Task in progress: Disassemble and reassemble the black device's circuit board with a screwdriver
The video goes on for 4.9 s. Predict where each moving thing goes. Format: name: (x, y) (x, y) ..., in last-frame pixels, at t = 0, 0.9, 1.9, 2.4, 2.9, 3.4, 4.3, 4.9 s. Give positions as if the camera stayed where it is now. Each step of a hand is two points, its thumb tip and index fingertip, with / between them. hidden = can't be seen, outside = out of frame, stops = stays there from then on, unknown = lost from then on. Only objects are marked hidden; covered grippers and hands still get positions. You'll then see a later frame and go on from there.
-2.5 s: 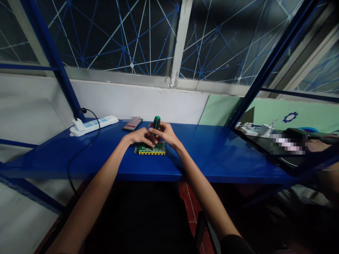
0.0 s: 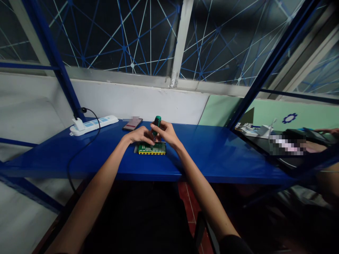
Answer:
green and black screwdriver: (156, 125) (156, 125) (159, 124) (159, 124) (168, 121) (171, 119) (157, 119) (145, 121)
left hand: (153, 145)/(155, 142) (153, 143)/(155, 141) (154, 143)/(155, 141) (154, 144)/(155, 142) (155, 142)/(156, 140) (155, 135)/(155, 134) (151, 132)/(153, 130) (143, 138)/(146, 136)
right hand: (152, 125)/(152, 127) (151, 126)/(152, 127) (153, 124)/(154, 126) (152, 125)/(154, 128) (163, 116)/(164, 122) (166, 115)/(166, 119) (151, 118)/(154, 123) (139, 122)/(146, 126)

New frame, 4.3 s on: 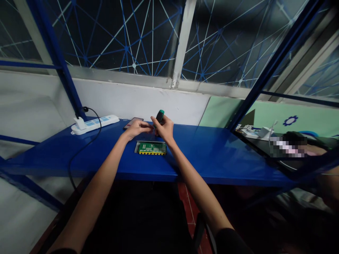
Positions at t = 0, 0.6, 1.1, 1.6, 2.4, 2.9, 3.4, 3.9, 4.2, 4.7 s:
green and black screwdriver: (158, 119) (146, 121) stops
left hand: (152, 132)/(154, 130) (144, 138)/(146, 136) stops
right hand: (152, 118)/(155, 123) (140, 122)/(147, 126) (138, 123)/(145, 127) (141, 123)/(142, 122) (143, 123)/(145, 119) (142, 123)/(145, 122) (143, 122)/(145, 121) (144, 121)/(145, 121) (142, 122)/(145, 124) (142, 122)/(144, 125)

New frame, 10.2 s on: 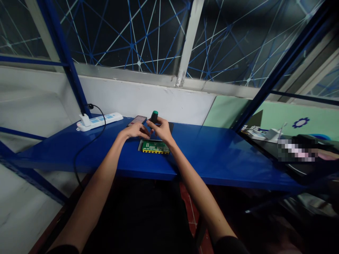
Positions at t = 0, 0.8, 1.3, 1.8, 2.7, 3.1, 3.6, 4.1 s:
green and black screwdriver: (153, 119) (154, 120) (154, 120) (154, 120) (151, 120) (153, 120) (158, 118) (167, 116)
left hand: (149, 139)/(148, 138) (150, 140)/(149, 138) (150, 140)/(149, 138) (150, 140)/(149, 138) (149, 139)/(148, 138) (149, 139)/(148, 137) (149, 139)/(150, 137) (156, 136)/(155, 136)
right hand: (147, 121)/(148, 122) (148, 120)/(148, 122) (148, 121)/(148, 123) (147, 121)/(148, 123) (147, 122)/(148, 124) (146, 121)/(148, 122) (152, 117)/(153, 119) (162, 112)/(162, 116)

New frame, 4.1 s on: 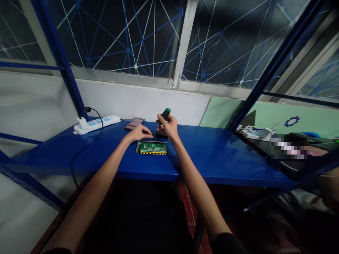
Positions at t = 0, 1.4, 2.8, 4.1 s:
green and black screwdriver: (164, 117) (179, 135) hidden hidden
green circuit board with yellow ports: (153, 148) (154, 148) (153, 136) (153, 133)
left hand: (153, 138)/(153, 137) (147, 150)/(148, 136) (144, 140)/(147, 127) (146, 135)/(143, 139)
right hand: (159, 114)/(159, 117) (175, 132)/(180, 129) (160, 142)/(165, 130) (165, 138)/(166, 131)

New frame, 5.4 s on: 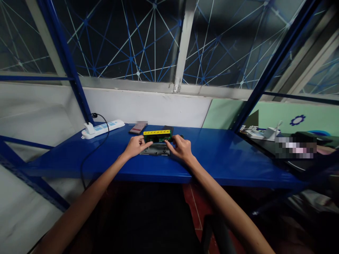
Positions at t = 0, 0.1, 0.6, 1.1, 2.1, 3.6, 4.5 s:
green and black screwdriver: (181, 137) (181, 137) (181, 137) (181, 137) hidden hidden (185, 129)
green circuit board with yellow ports: (157, 136) (157, 137) (158, 136) (158, 136) (158, 138) (156, 150) (157, 150)
left hand: (152, 143)/(143, 146) (152, 142)/(143, 146) (149, 137)/(143, 144) (150, 137)/(143, 143) (148, 137)/(149, 139) (152, 156)/(152, 145) (155, 156)/(154, 139)
right hand: (166, 141)/(171, 142) (166, 142)/(171, 142) (167, 140)/(172, 143) (167, 139)/(170, 141) (168, 138)/(167, 142) (165, 151)/(169, 143) (182, 126)/(185, 123)

